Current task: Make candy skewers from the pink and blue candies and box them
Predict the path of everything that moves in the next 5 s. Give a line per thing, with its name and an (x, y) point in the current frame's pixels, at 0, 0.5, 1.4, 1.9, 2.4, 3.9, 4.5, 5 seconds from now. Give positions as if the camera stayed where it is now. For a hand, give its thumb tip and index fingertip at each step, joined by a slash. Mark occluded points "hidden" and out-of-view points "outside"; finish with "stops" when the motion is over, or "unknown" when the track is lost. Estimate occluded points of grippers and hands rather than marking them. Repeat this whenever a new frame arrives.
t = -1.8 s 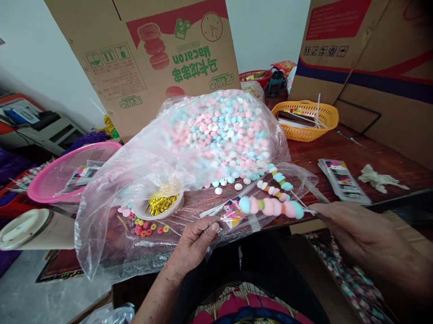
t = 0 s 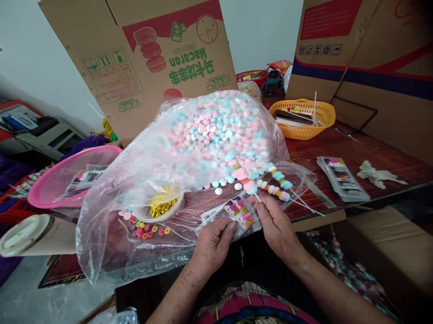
pink and blue candy skewer: (242, 175) (245, 166) (274, 208) (264, 226) (254, 239) (213, 239) (207, 285) (156, 265)
printed clear candy wrapper: (242, 221) (244, 224) (230, 216) (240, 228) (250, 239) (215, 241) (208, 279) (155, 266)
left hand: (235, 225)/(236, 238) (237, 232)/(239, 240) (215, 229)/(224, 224) (227, 230)/(235, 224) (271, 264)/(260, 244) (218, 235)/(222, 245) (224, 257)/(220, 273) (191, 271)/(194, 265)
right hand: (256, 205)/(249, 210) (257, 196)/(254, 200) (330, 214)/(313, 211) (314, 224)/(301, 227) unknown

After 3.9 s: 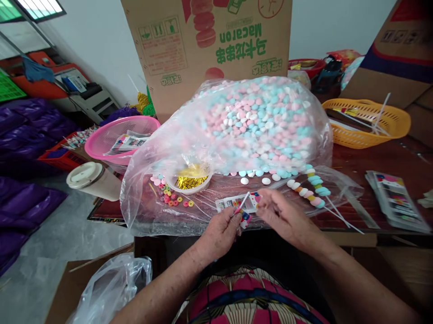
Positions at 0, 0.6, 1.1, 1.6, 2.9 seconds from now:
pink and blue candy skewer: (239, 219) (230, 255) (182, 227) (184, 220) (226, 225)
printed clear candy wrapper: (242, 221) (232, 250) (180, 227) (184, 220) (226, 225)
left hand: (247, 216)/(246, 226) (252, 236)/(243, 249) (213, 240)/(215, 236) (183, 222)/(189, 227) (227, 221)/(229, 226)
right hand: (251, 215)/(250, 212) (246, 219)/(243, 221) (218, 233)/(222, 246) (180, 164)/(182, 170) (229, 218)/(233, 225)

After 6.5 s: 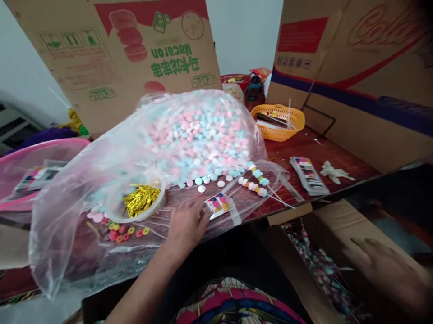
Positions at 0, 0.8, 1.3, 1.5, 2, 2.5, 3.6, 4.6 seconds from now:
white, pink and orange candy skewer: (252, 186) (252, 186) (252, 186) (252, 186) (254, 185) (255, 199) (252, 212) (232, 236)
printed clear candy wrapper: (215, 206) (218, 205) (216, 207) (220, 212) (215, 210) (214, 210) (215, 213) (229, 236)
left hand: (213, 211)/(210, 209) (215, 213)/(215, 209) (214, 222)/(212, 198) (226, 224)/(220, 220) (205, 218)/(211, 218) (201, 221)/(206, 223) (204, 221)/(202, 235) (241, 249)/(228, 243)
right hand: (333, 237)/(334, 237) (226, 203)/(228, 211) (222, 212)/(227, 219) (227, 212)/(236, 224) (277, 191)/(275, 194) (277, 203)/(270, 199) (284, 214)/(271, 212) (251, 224)/(249, 228)

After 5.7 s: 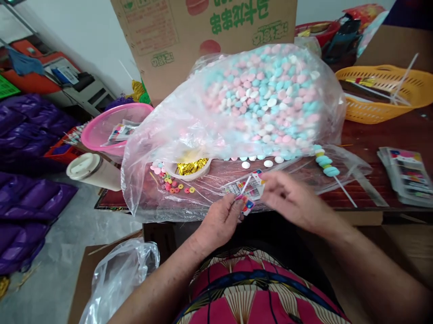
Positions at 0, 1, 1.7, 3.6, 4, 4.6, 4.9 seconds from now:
white, pink and orange candy skewer: (239, 203) (188, 219) (173, 209) hidden (242, 207) (234, 217) (237, 221)
printed clear candy wrapper: (242, 206) (186, 219) (173, 209) hidden (242, 207) (234, 217) (237, 221)
left hand: (247, 203)/(245, 214) (205, 223)/(209, 222) (174, 208)/(179, 212) unknown
right hand: (256, 197)/(254, 193) (206, 216)/(216, 228) (193, 166)/(196, 171) unknown

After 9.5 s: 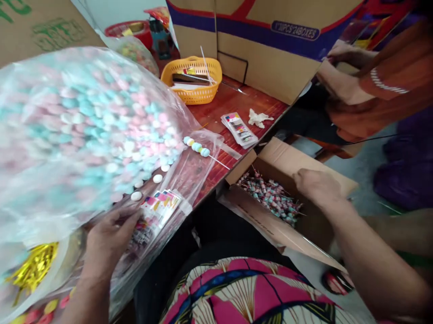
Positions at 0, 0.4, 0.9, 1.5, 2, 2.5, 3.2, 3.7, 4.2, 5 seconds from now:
blue and yellow candy skewer: (197, 147) (197, 147) (197, 147) (196, 151) (186, 180) (189, 185) (195, 188) (192, 193) (197, 213) (183, 224)
printed clear candy wrapper: hidden (142, 214) (137, 221) (141, 223) (136, 228) (133, 240) (134, 246) (135, 248) (148, 248) (175, 234)
right hand: (286, 173)/(287, 180) (146, 218)/(139, 205) (135, 229)/(142, 225) (203, 159)/(208, 163) (206, 176)/(196, 178) (210, 177)/(198, 183) (215, 181)/(200, 186) (214, 183)/(196, 191) (213, 200)/(208, 195) (189, 219)/(196, 224)

